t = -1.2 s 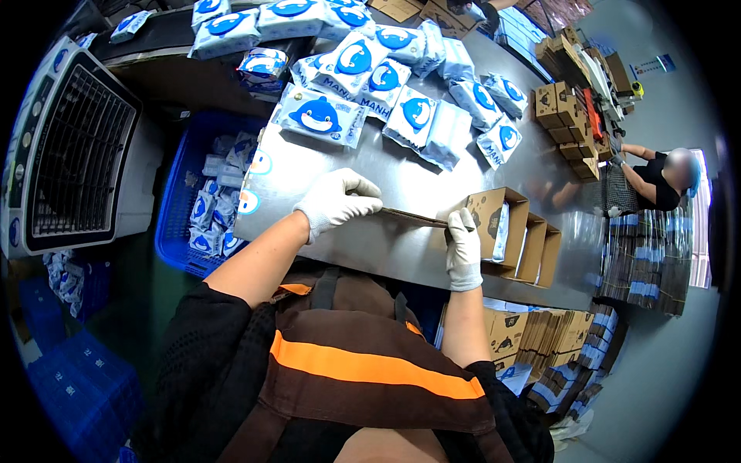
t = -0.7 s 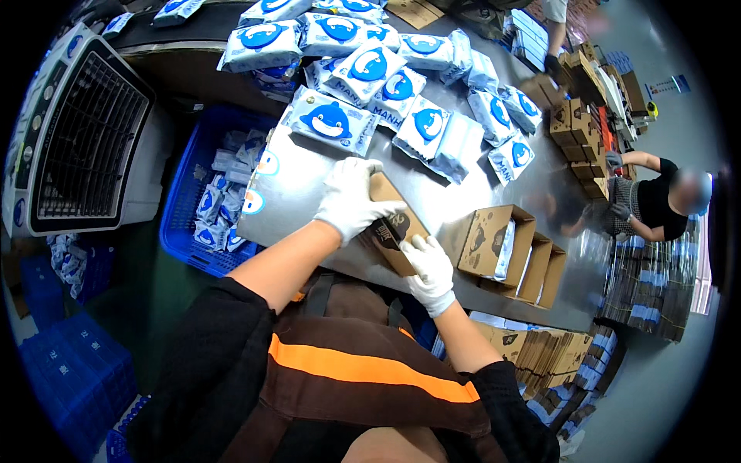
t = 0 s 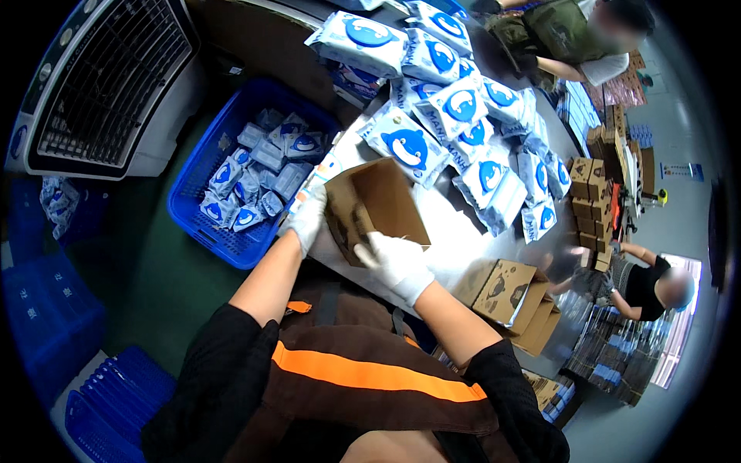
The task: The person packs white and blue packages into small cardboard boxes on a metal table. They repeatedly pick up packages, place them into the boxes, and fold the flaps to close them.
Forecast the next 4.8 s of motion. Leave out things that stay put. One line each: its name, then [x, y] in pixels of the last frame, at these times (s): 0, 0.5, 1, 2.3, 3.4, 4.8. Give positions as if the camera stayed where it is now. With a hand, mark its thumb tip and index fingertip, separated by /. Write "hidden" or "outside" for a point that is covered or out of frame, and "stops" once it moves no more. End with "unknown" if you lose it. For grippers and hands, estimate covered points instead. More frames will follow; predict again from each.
small brown cardboard box: [375, 210] [360, 231] [424, 253] [537, 316] stops
white and blue wipes package: [405, 145] [399, 161] [416, 253] [538, 319] hidden hidden
small brown cardboard box: [492, 383] [492, 383] [492, 383] [463, 382] [477, 309] [410, 224]
left hand: [318, 181]/[333, 180] [346, 181]/[349, 177] [422, 200]/[415, 188] [533, 334]/[517, 315] [461, 278]/[455, 271] [363, 162]/[374, 168]
right hand: [358, 250]/[374, 251] [397, 176]/[418, 137] [419, 258]/[430, 233] [438, 409]/[432, 411] [510, 294]/[526, 297] [386, 261]/[399, 259]

